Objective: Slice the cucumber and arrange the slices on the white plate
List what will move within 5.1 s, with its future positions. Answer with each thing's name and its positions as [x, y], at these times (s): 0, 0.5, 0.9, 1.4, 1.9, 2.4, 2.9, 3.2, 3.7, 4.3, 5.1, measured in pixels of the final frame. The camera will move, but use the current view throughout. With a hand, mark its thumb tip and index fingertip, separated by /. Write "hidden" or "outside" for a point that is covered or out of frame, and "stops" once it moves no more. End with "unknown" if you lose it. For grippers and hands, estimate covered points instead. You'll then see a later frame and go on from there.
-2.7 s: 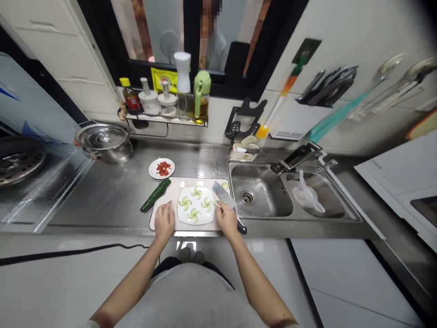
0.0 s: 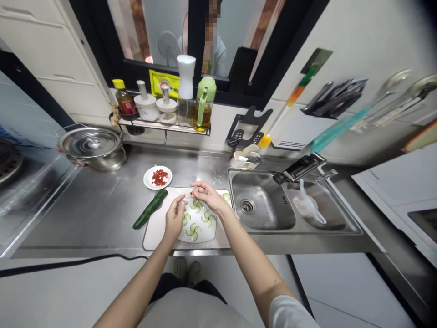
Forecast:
red chili piece: [192, 192] [194, 197] [207, 203] [203, 202] [200, 203] stops
left hand: [182, 202]/[184, 197] [171, 186]/[171, 185] [155, 178]/[153, 172] [200, 205]/[201, 204] [199, 203]/[198, 204] [191, 201]/[192, 199] [192, 204]/[194, 203] stops
right hand: [193, 194]/[192, 186] [194, 197]/[192, 191] [207, 203]/[206, 198] [203, 204]/[201, 196] [202, 203]/[202, 203] [201, 202]/[200, 203] stops

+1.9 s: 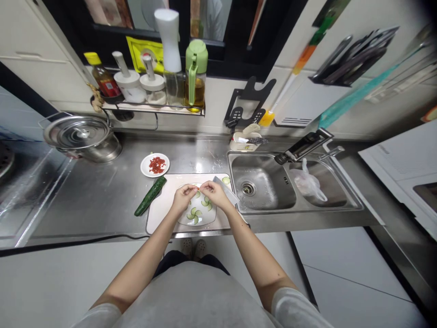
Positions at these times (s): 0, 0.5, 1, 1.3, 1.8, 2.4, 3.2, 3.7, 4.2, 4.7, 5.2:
left hand: [198, 189]/[197, 189] [190, 187]/[191, 184] [192, 189]/[194, 189] [193, 190]/[194, 189] [193, 189]/[195, 189] [194, 189]/[195, 189] [195, 189]/[195, 190] [194, 189]/[194, 190] [193, 189]/[193, 189] [160, 173]/[160, 171] [146, 162]/[147, 162]
right hand: [201, 188]/[201, 188] [200, 188]/[200, 189] [199, 189]/[198, 191] [199, 189]/[198, 191] [198, 189]/[198, 189] [200, 192]/[200, 193] [199, 190]/[200, 191] [199, 190]/[201, 191] [200, 192]/[201, 193] [214, 191]/[213, 194] [212, 190]/[211, 195]

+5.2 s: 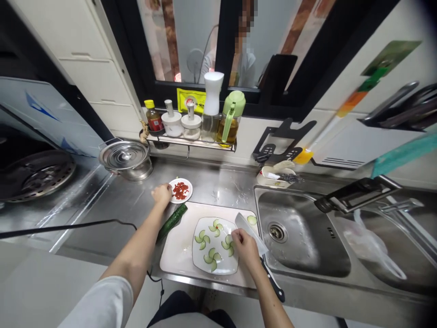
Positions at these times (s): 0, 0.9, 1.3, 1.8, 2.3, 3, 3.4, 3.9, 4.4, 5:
red chili piece: hidden [175, 184] [224, 224] [225, 260] [227, 253] [227, 247] stops
left hand: [169, 188]/[171, 187] [176, 183]/[176, 183] [223, 224]/[224, 224] [222, 261]/[224, 261] [223, 254]/[223, 251] [224, 243]/[225, 243] [225, 243]/[226, 246] [225, 242]/[226, 244] [209, 222]/[209, 219] [171, 187]/[172, 185]
right hand: [234, 232]/[232, 237] [238, 236]/[236, 241] [233, 235]/[232, 233] [227, 262]/[226, 264] [231, 255]/[229, 257] [232, 246]/[230, 248] [231, 245]/[230, 248] [232, 245]/[231, 246] [243, 245]/[241, 247] [242, 241]/[241, 244]

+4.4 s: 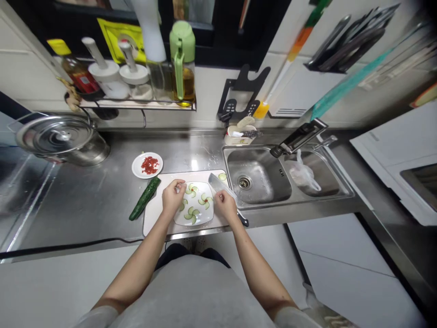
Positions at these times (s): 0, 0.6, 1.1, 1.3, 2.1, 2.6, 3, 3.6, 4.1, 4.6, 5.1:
red chili piece: hidden hidden hidden hidden [172, 185] [191, 222] [192, 226] [192, 213] stops
left hand: [184, 185]/[184, 183] [137, 162]/[139, 160] [141, 168]/[141, 168] [143, 170]/[143, 170] [172, 188]/[173, 187] [190, 222]/[191, 216] [191, 226]/[192, 219] [184, 212]/[184, 210] [189, 213]/[189, 211] stops
right hand: [217, 196]/[216, 198] [216, 193]/[215, 196] [218, 193]/[218, 196] [217, 193]/[217, 196] [205, 197]/[204, 200] [193, 225]/[192, 227] [194, 228]/[194, 230] [195, 213]/[195, 217] stops

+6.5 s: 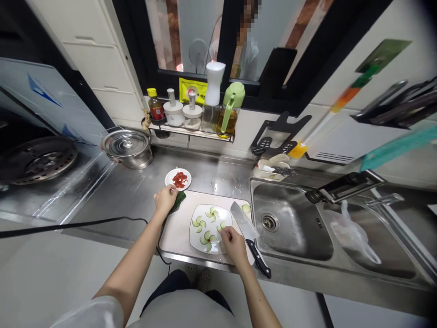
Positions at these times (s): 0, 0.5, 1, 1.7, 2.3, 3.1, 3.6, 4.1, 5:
red chili piece: hidden hidden [174, 177] [195, 204] [200, 235] [198, 223] stops
left hand: [176, 190]/[176, 189] [171, 179]/[172, 179] [174, 177]/[174, 178] [194, 204]/[194, 205] [199, 235]/[198, 236] [193, 221]/[194, 220] [197, 221]/[196, 221] [197, 221]/[196, 221] [191, 221]/[192, 216]
right hand: [222, 230]/[222, 236] [222, 227]/[223, 234] [224, 227]/[223, 232] [213, 217]/[212, 217] [201, 235]/[201, 236] [202, 222]/[201, 226] [202, 221]/[201, 225] [201, 221]/[201, 224] [214, 223]/[212, 224]

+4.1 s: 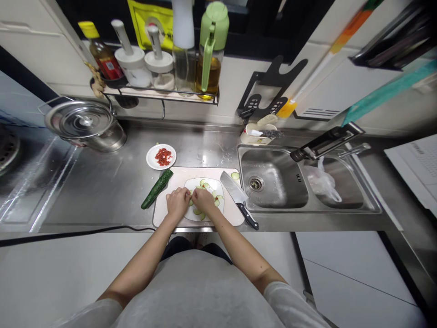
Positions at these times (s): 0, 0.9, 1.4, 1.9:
left hand: [189, 195]/[189, 195] [183, 196]/[183, 191] [183, 206]/[180, 195] [184, 211]/[182, 202]
right hand: [194, 194]/[194, 197] [206, 194]/[205, 195] [230, 211]/[229, 208] [222, 212]/[222, 207]

